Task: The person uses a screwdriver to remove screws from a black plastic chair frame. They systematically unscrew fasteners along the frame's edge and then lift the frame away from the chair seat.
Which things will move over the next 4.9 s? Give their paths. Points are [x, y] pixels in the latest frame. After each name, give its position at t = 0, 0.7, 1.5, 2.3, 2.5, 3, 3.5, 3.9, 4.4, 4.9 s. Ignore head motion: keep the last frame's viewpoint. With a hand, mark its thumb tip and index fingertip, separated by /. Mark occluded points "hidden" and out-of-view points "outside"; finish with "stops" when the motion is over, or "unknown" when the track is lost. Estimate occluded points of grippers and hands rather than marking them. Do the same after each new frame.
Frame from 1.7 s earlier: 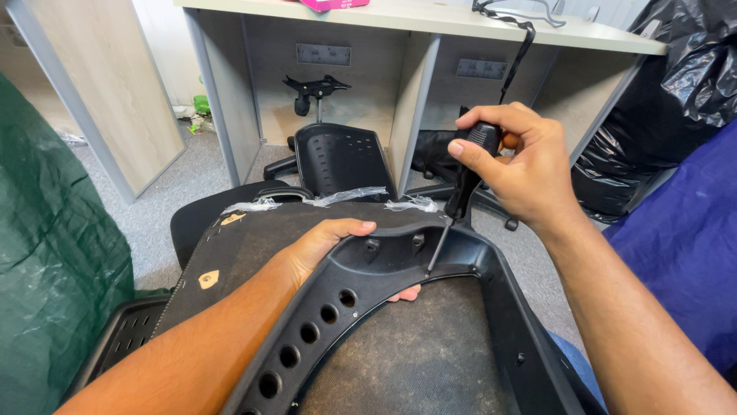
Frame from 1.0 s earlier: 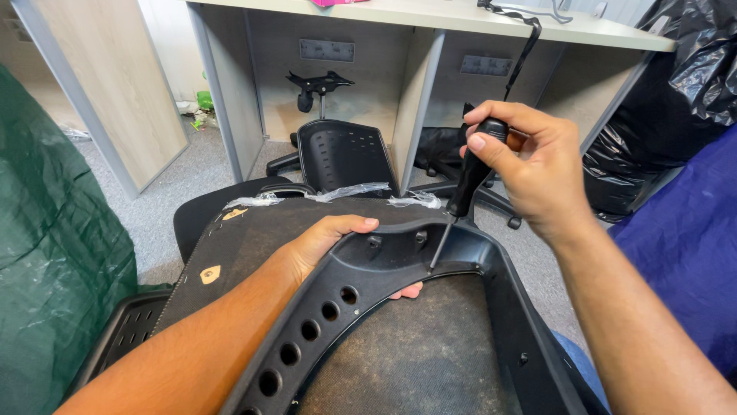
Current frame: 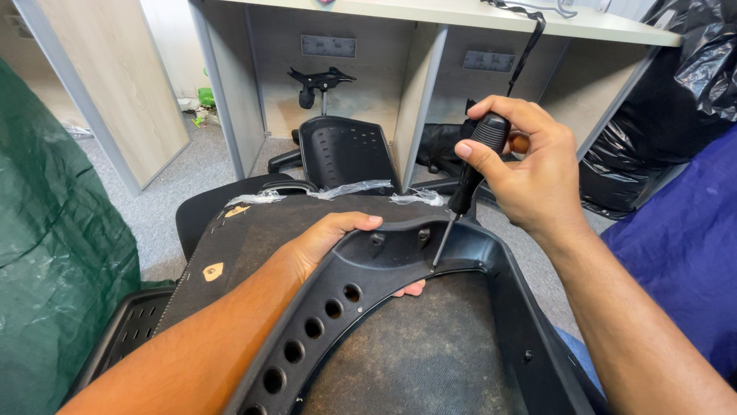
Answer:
black-handled screwdriver: [469, 184] [467, 186] [465, 186] [480, 192] [485, 187] [501, 159] [426, 181] [418, 199] stops
left hand: [377, 216]/[419, 237] [378, 219]/[422, 243] [375, 219]/[417, 245] [374, 220]/[418, 246] [380, 219]/[414, 259] [349, 275]/[391, 265] [358, 255]/[381, 238] [358, 267]/[384, 239] stops
right hand: [458, 147]/[472, 115] [468, 163]/[468, 115] [477, 165]/[467, 109] [477, 166]/[493, 121] [491, 160]/[527, 91] [521, 122]/[553, 66] [438, 147]/[452, 83] [432, 166]/[443, 104] [431, 171]/[445, 107] [431, 182]/[444, 114]

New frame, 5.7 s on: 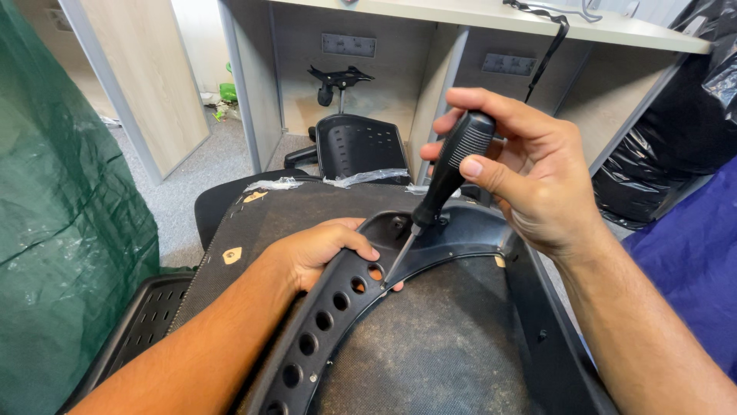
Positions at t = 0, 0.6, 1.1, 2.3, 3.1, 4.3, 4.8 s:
black-handled screwdriver: [436, 196] [435, 193] [436, 199] [499, 172] [460, 187] [443, 195] [407, 177]
black plastic armrest frame: [388, 264] [388, 264] [392, 262] [409, 227] [436, 232] [439, 235] [441, 238]
left hand: [374, 254]/[398, 241] [376, 254]/[388, 243] [374, 253]/[371, 226] [347, 211]/[396, 230] [342, 229]/[366, 250] [349, 248]/[357, 264] [351, 248]/[358, 265]
right hand: [458, 169]/[453, 99] [446, 163]/[444, 114] [436, 156]/[447, 124] [512, 116]/[547, 87] [464, 149]/[484, 100] [498, 147]/[499, 101] [446, 125]/[423, 63]

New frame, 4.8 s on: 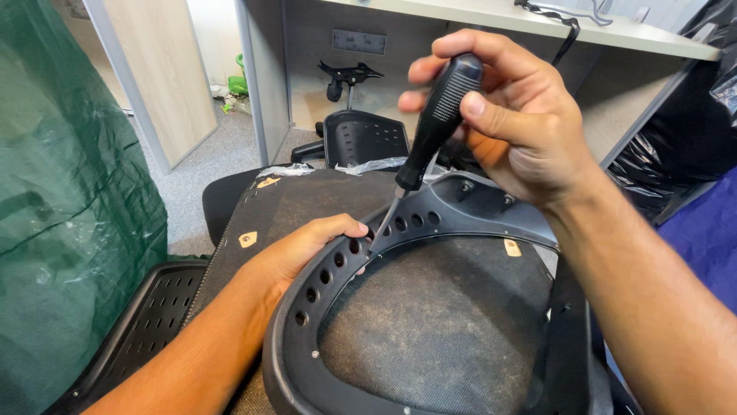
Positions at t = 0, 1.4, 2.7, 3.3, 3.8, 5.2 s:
black-handled screwdriver: [423, 151] [423, 154] [466, 147] [382, 194] [383, 200] [362, 195]
black plastic armrest frame: [449, 219] [449, 218] [454, 227] [422, 225] [421, 224] [446, 224]
left hand: [362, 227]/[368, 244] [359, 229]/[365, 247] [317, 267]/[339, 281] [311, 250]/[321, 265] [311, 249]/[321, 265] [305, 248]/[317, 268]
right hand: [462, 101]/[442, 44] [445, 116]/[448, 57] [469, 102]/[539, 38] [393, 163]/[434, 94] [394, 175]/[432, 87] [381, 171]/[384, 99]

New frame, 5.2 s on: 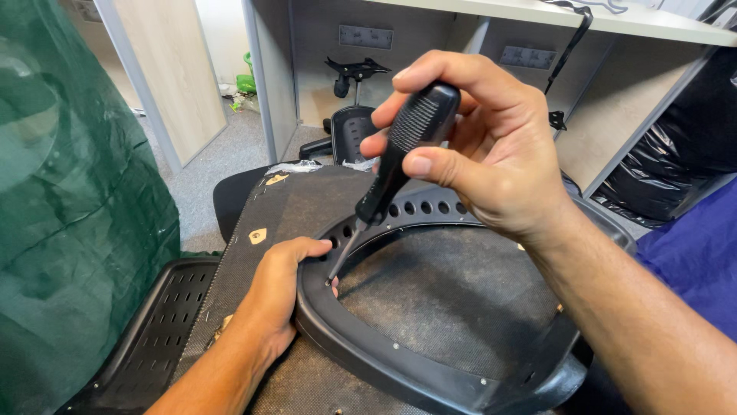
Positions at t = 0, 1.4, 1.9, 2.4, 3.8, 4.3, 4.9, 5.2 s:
black-handled screwdriver: [386, 184] [355, 188] [352, 187] [416, 163] [447, 188] [440, 186] [439, 197] [430, 194]
black plastic armrest frame: [461, 216] [452, 213] [421, 216] [457, 205] [476, 203] [473, 202] [460, 202] [441, 200]
left hand: [322, 240]/[333, 260] [318, 236]/[329, 257] [313, 233]/[325, 255] [330, 302]/[353, 246] [331, 235]/[364, 256] stops
right hand: [403, 161]/[407, 91] [369, 173]/[364, 100] [351, 164]/[347, 85] [450, 122]/[485, 64] [478, 151]/[493, 92] [470, 166]/[461, 93] [431, 167]/[452, 120] [429, 171]/[441, 98]

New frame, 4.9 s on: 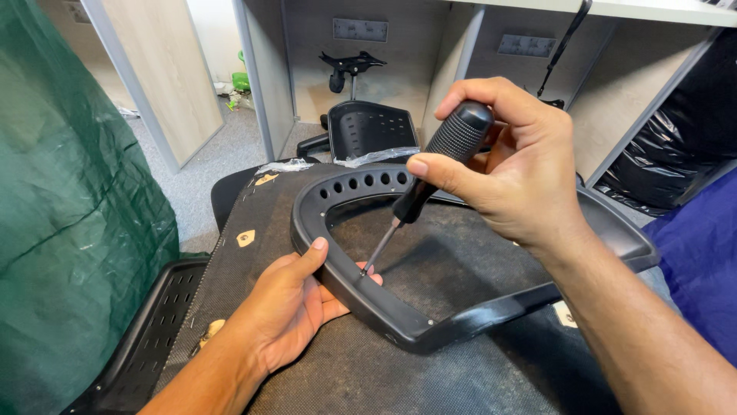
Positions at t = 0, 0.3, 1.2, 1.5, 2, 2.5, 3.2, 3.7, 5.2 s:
black-handled screwdriver: [419, 191] [410, 189] [408, 187] [410, 188] [407, 178] [395, 175] [446, 164] [508, 185] [518, 207]
black plastic armrest frame: [449, 196] [429, 195] [429, 195] [393, 186] [450, 199] [440, 192] [472, 197] [479, 186] [493, 194]
left hand: [317, 230]/[349, 254] [318, 232]/[351, 251] [316, 227]/[346, 255] [318, 229]/[347, 253] [331, 247]/[345, 249] [347, 286]/[356, 258] [360, 258]/[345, 230] [408, 296]/[393, 273] [413, 302]/[401, 274]
right hand: [411, 161]/[430, 111] [408, 165]/[416, 88] [403, 159]/[423, 103] [405, 152]/[427, 104] [420, 149]/[425, 60] [393, 155]/[395, 75] [465, 130]/[495, 74] [535, 139]/[557, 87] [542, 160]/[572, 84]

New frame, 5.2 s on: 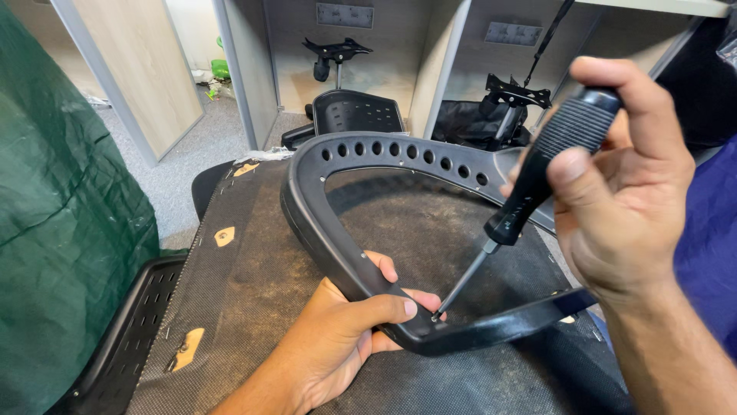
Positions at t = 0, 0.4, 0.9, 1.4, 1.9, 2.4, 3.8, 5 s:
black-handled screwdriver: [523, 202] [513, 207] [530, 205] [534, 203] [553, 203] [559, 188] [595, 85] outside
black plastic armrest frame: [493, 187] [490, 185] [502, 188] [504, 189] [508, 193] [502, 195] [435, 186] [424, 150]
left hand: [409, 303]/[395, 273] [406, 302]/[392, 275] [414, 344]/[405, 274] [412, 334]/[399, 274] [413, 329]/[406, 272] [401, 305]/[405, 259] [375, 240]/[393, 190] [489, 29]/outside
right hand: [552, 151]/[585, 66] [528, 153]/[560, 85] [581, 155]/[577, 65] [596, 140]/[583, 65] [614, 127]/[607, 80] [605, 139]/[642, 56] [685, 13]/outside outside

